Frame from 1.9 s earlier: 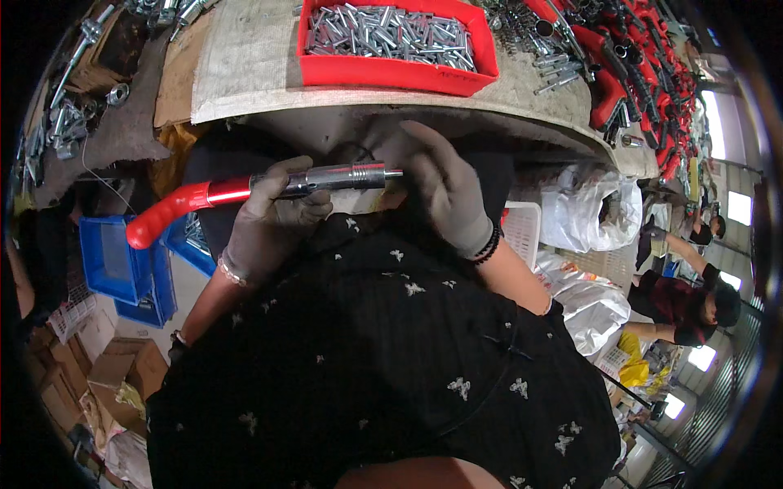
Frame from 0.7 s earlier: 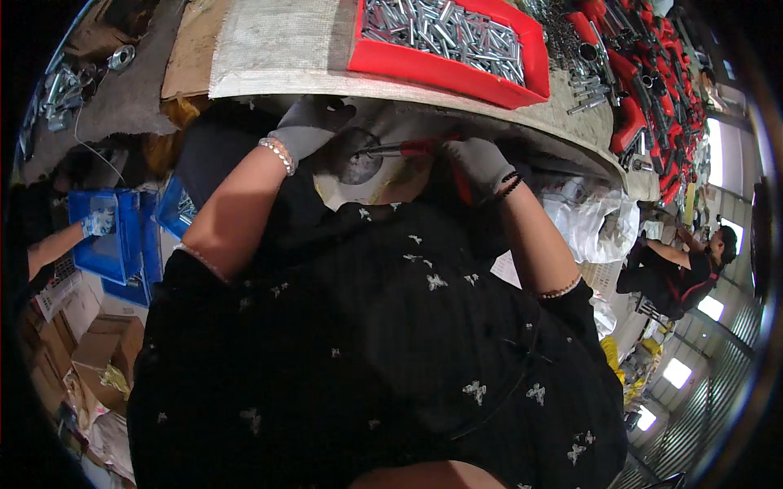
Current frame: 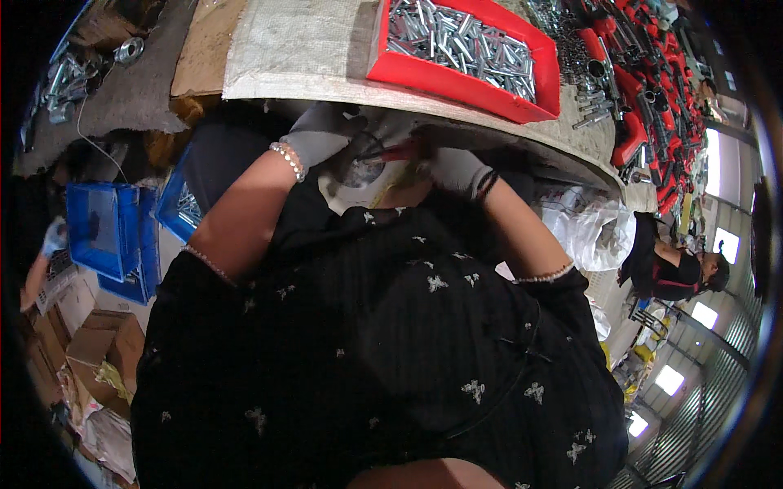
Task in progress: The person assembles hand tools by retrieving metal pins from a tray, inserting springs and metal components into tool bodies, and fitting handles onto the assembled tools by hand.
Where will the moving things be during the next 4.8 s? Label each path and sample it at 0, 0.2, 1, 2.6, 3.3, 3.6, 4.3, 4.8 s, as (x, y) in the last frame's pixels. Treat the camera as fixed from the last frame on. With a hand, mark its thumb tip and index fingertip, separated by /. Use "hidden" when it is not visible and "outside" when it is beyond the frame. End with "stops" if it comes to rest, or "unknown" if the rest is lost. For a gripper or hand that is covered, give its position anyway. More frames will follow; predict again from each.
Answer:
assembled tool with red pistol grip and metal barrel: (401, 152) (395, 151) hidden (402, 136) (404, 132) (405, 133) (387, 158) (361, 179)
left hand: (363, 123)/(360, 107) (393, 179)/(381, 165) (376, 151)/(382, 131) (370, 129)/(376, 117) (350, 100)/(354, 91) (361, 90)/(364, 83) (349, 104)/(356, 99) (364, 144)/(367, 133)
right hand: (416, 163)/(406, 154) (404, 174)/(397, 156) (372, 166)/(377, 153) (420, 156)/(420, 148) (427, 126)/(423, 124) (426, 128)/(422, 121) (404, 158)/(400, 141) (383, 191)/(383, 181)

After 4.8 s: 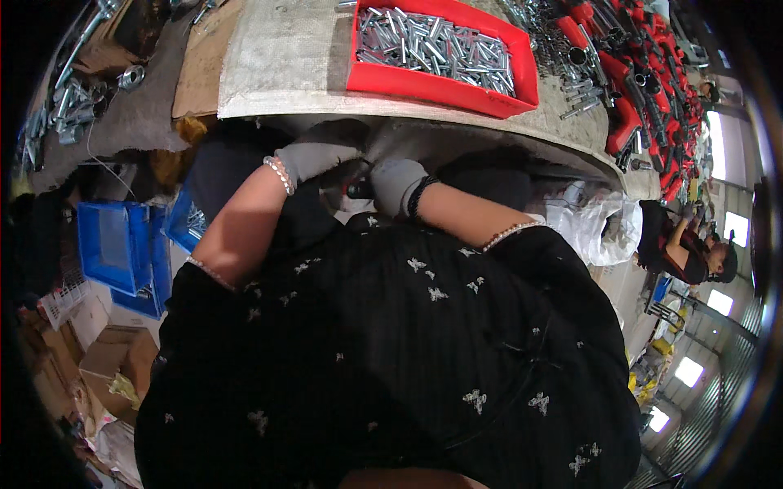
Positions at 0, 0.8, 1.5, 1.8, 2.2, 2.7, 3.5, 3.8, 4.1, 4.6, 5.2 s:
assembled tool with red pistol grip and metal barrel: (360, 188) hidden hidden (379, 199) (492, 242) (462, 289) hidden hidden hidden hidden hidden
slotted silver metal rod: hidden hidden hidden hidden hidden hidden hidden hidden hidden (605, 102) (615, 149)
left hand: (359, 154)/(363, 144) (358, 215)/(354, 208) (364, 211)/(361, 205) (368, 209)/(368, 197) (405, 225)/(408, 197) (392, 202)/(395, 173) (389, 195)/(393, 165) (385, 211)/(389, 181) (332, 207)/(341, 173) outside (476, 92)/(518, 64)
right hand: (382, 199)/(383, 189) (369, 213)/(374, 204) (364, 218)/(369, 213) (388, 219)/(390, 207) (540, 282)/(548, 259) (457, 314)/(459, 312) (467, 274)/(470, 261) (572, 138)/(575, 122) (589, 97)/(587, 93) (642, 120)/(640, 108) (636, 173)/(642, 157)

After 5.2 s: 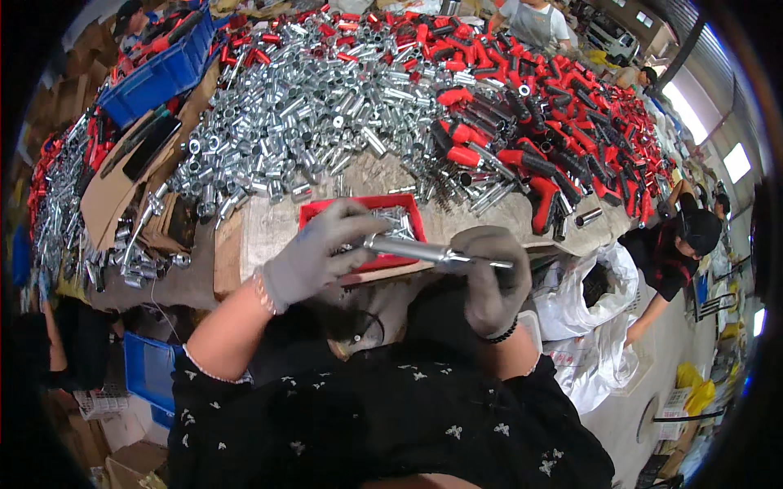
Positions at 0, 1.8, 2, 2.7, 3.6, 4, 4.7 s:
slotted silver metal rod: (453, 257) (244, 209) (232, 196) hidden (317, 285) (319, 296) (331, 309)
short silver metal sleeve: (398, 247) (243, 202) (232, 193) hidden (297, 262) (251, 277) (280, 317)
left hand: (366, 262)/(385, 234) (260, 221)/(241, 191) (238, 208)/(241, 185) (220, 254)/(197, 229) (266, 232)/(291, 227) (256, 261)/(253, 241) (299, 307)/(294, 275)
right hand: (480, 261)/(481, 247) (378, 163)/(377, 156) (391, 160)/(391, 153) (468, 247)/(462, 229) (344, 288)/(343, 284) (358, 318)/(343, 313) (369, 331)/(362, 312)

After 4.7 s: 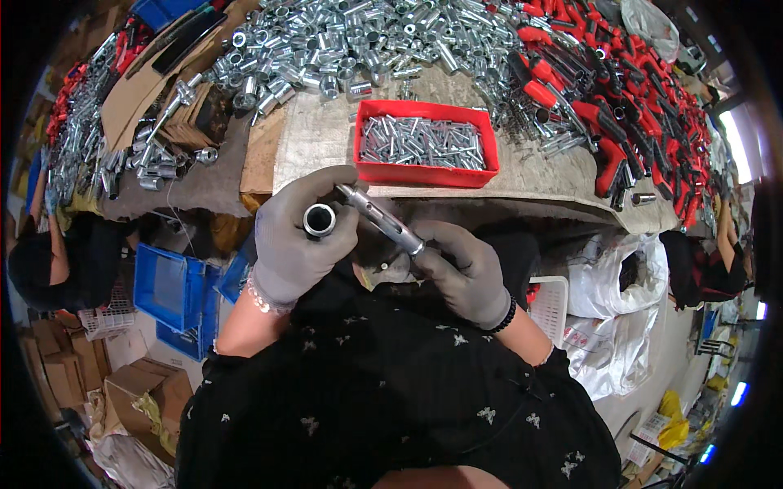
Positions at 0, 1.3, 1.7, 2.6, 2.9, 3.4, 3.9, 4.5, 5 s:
slotted silver metal rod: (383, 220) (459, 243) (444, 242) (412, 220) (369, 204) (318, 179) (425, 250) (408, 266) (405, 259)
short silver metal sleeve: (319, 220) (414, 228) (414, 245) (400, 198) (356, 158) (319, 162) hidden hidden hidden
left hand: (346, 211)/(347, 171) (438, 234)/(456, 187) (417, 234)/(441, 199) (361, 158)/(400, 158) (334, 121)/(372, 137) (348, 178)/(342, 166) (399, 258)/(393, 258) (400, 278)/(393, 267) (380, 267)/(375, 259)
right hand: (421, 255)/(415, 231) (475, 289)/(450, 308) (463, 270)/(440, 280) (436, 236)/(420, 271) (379, 236)/(362, 245) (429, 244)/(417, 229) (454, 225)/(427, 248) (427, 268)/(431, 255) (531, 147)/(543, 135)

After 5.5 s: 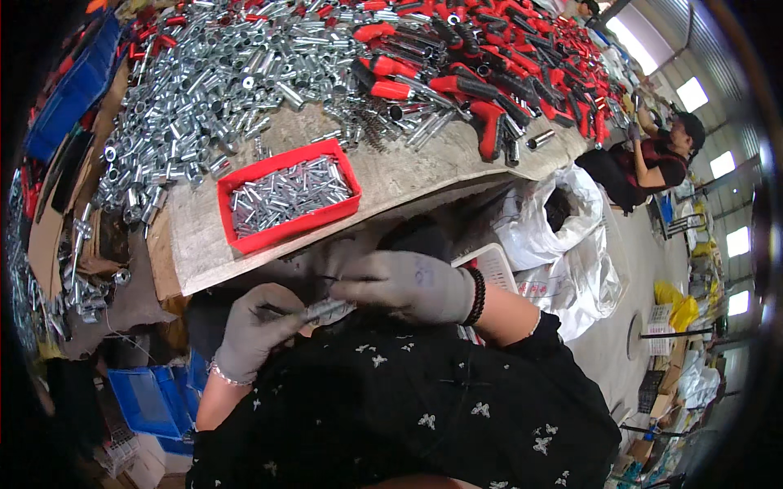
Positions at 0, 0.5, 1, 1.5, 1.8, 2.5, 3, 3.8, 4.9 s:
slotted silver metal rod: (321, 311) (328, 288) (301, 299) (298, 331) hidden hidden hidden hidden hidden
long chrome tube body: hidden hidden (386, 240) (344, 284) (310, 318) (278, 286) (284, 301) (277, 293) (174, 236)
left hand: (294, 313)/(292, 301) (312, 307)/(310, 295) (277, 314)/(283, 311) (297, 347)/(302, 338) (296, 325)/(320, 311) (260, 296)/(282, 298) (266, 298)/(293, 291) (282, 311)/(283, 293) (158, 236)/(182, 233)
right hand: (365, 300)/(338, 282) (426, 112)/(422, 96) (412, 245)/(402, 218) (367, 268)/(355, 253) (326, 312)/(319, 301) (290, 219)/(279, 200) (296, 273)/(283, 264) (284, 294)/(275, 265) (268, 12)/(260, 10)

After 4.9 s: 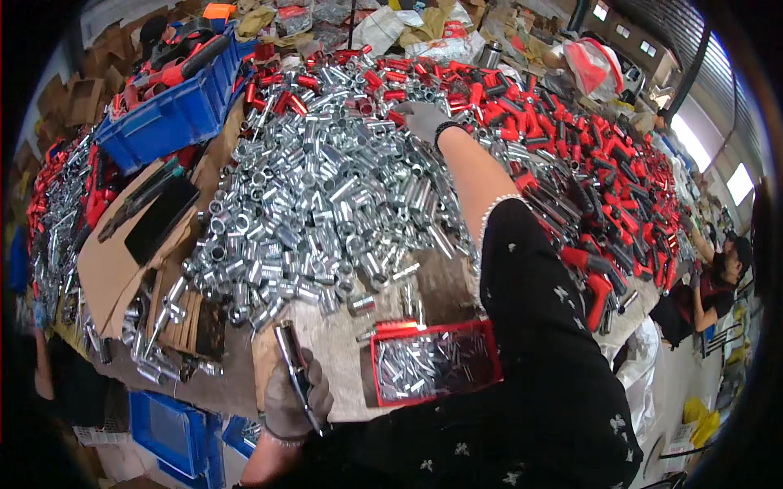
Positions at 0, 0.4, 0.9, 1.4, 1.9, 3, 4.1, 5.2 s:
long chrome tube body: (294, 363) (290, 366) (347, 420) (422, 460) hidden hidden hidden hidden
red metallic sleeve: hidden hidden (484, 350) (452, 448) (444, 420) (448, 434) (415, 425) (419, 472)
dark coil spring: hidden hidden hidden hidden hidden (504, 431) (438, 405) hidden
red and black pistol grip handle: (598, 298) (598, 298) (598, 298) (598, 298) (598, 298) (598, 298) (590, 281) (477, 455)
left hand: (273, 357)/(303, 363) (273, 366)/(305, 370) (338, 431)/(349, 407) (449, 468)/(437, 438) (450, 438)/(438, 420) (451, 452)/(450, 434) (425, 441)/(418, 422) (414, 483)/(423, 478)
right hand: (405, 117)/(395, 110) (401, 107)/(406, 100) (504, 355)/(495, 313) (462, 461)/(463, 433) (517, 310)/(519, 296) (526, 426)/(526, 420) (585, 288)/(601, 284) (491, 453)/(471, 459)

